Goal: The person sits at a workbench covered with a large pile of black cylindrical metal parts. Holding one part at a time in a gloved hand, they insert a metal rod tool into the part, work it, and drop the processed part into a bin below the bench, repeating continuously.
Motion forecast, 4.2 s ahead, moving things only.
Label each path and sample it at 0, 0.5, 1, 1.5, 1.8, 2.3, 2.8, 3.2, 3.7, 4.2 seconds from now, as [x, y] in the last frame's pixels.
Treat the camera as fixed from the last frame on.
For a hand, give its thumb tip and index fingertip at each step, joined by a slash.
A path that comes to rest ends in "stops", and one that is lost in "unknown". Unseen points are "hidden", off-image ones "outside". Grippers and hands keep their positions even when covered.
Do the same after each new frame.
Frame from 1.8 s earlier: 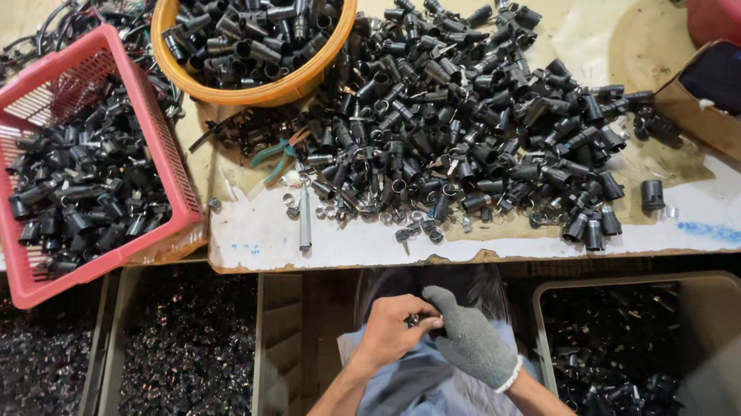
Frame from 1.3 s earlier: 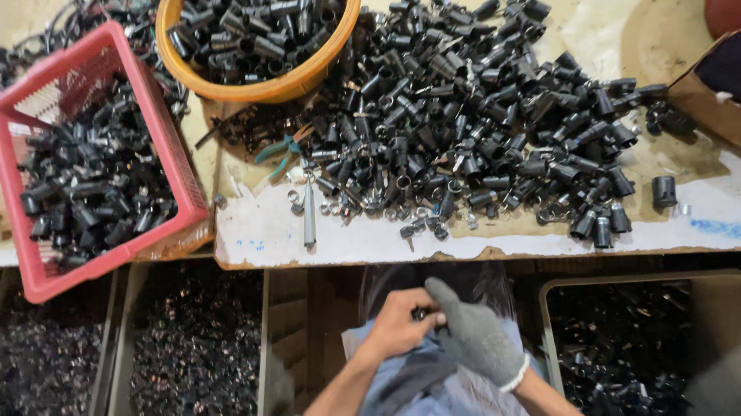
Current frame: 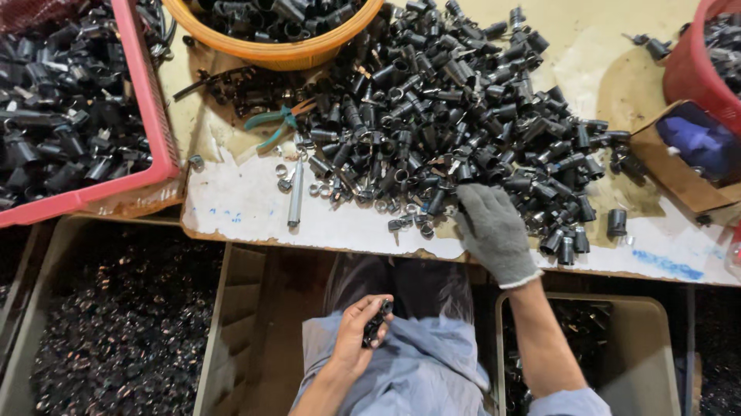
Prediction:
handful of small black lock inserts: [376, 322] [383, 304] [379, 310] [380, 308] [366, 313] [394, 324] [373, 319] [402, 348] [376, 325] [375, 299]
black cylindrical lock housing: hidden hidden hidden hidden [463, 284] [413, 331] hidden hidden hidden hidden
black cylindrical lock housing: hidden hidden hidden hidden hidden hidden hidden hidden [467, 206] [428, 298]
left hand: [378, 298]/[388, 297] [384, 279]/[387, 286] [382, 286]/[385, 292] [381, 285]/[385, 290] [370, 291]/[373, 293] [417, 327]/[418, 318] [386, 294]/[396, 289] [409, 320]/[419, 326] [377, 308]/[387, 300] [405, 297]/[399, 292]
right hand: [457, 214]/[460, 189] [469, 198]/[472, 180] [449, 209]/[458, 185] [469, 202]/[484, 188] [446, 269]/[456, 268] [412, 337]/[416, 298] [472, 326]/[466, 312] [488, 289]/[497, 275] [447, 207]/[467, 192] [417, 297]/[425, 284]

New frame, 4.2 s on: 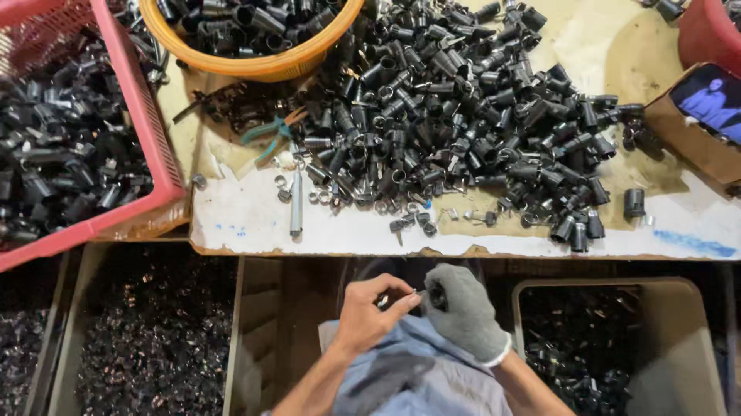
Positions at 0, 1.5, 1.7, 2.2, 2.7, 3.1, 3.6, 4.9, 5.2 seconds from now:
handful of small black lock inserts: [383, 302] [420, 317] [402, 318] [404, 329] [404, 314] [403, 317] [406, 321] [393, 325] [376, 315]
black cylindrical lock housing: hidden hidden hidden hidden hidden [442, 308] [428, 323] hidden hidden
left hand: [413, 298]/[408, 292] [416, 300]/[430, 299] [420, 307]/[428, 305] [426, 323]/[426, 324] [407, 309]/[409, 306] [430, 318]/[425, 308] [428, 321]/[430, 311] [410, 316]/[411, 315] [391, 307]/[392, 307]
right hand: [425, 296]/[432, 283] [540, 313]/[543, 305] [546, 312]/[555, 306] [519, 184]/[522, 162] [523, 254]/[525, 249] [432, 314]/[439, 285] [428, 327]/[425, 280] [490, 187]/[490, 176] [515, 190]/[526, 179]

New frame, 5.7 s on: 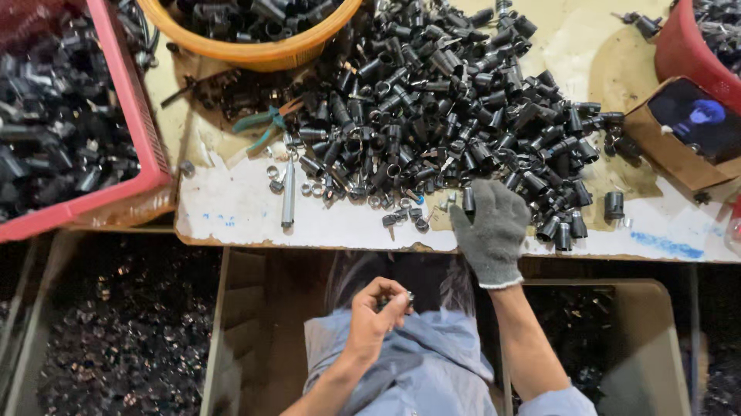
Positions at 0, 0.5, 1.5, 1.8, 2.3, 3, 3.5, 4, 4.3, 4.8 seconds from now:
handful of small black lock inserts: [387, 303] [363, 300] hidden hidden hidden hidden hidden hidden hidden hidden
black cylindrical lock housing with copper terminals: hidden [522, 224] [424, 297] [425, 301] [427, 306] [430, 314] [420, 329] [422, 305] [432, 313] [417, 311]
left hand: [401, 296]/[402, 297] [376, 294]/[377, 293] [394, 288]/[395, 283] [383, 310]/[392, 306] [444, 325]/[439, 311] [414, 340]/[415, 340] [403, 350]/[404, 352] [408, 329]/[412, 324] [416, 339]/[417, 334] [409, 332]/[404, 332]
right hand: [451, 209]/[474, 183] [483, 215]/[506, 210] [421, 301]/[423, 280] [499, 319]/[488, 313] [471, 291]/[460, 294] [424, 326]/[425, 320] [414, 342]/[412, 326] [426, 314]/[423, 289] [437, 322]/[423, 311] [406, 326]/[405, 315]

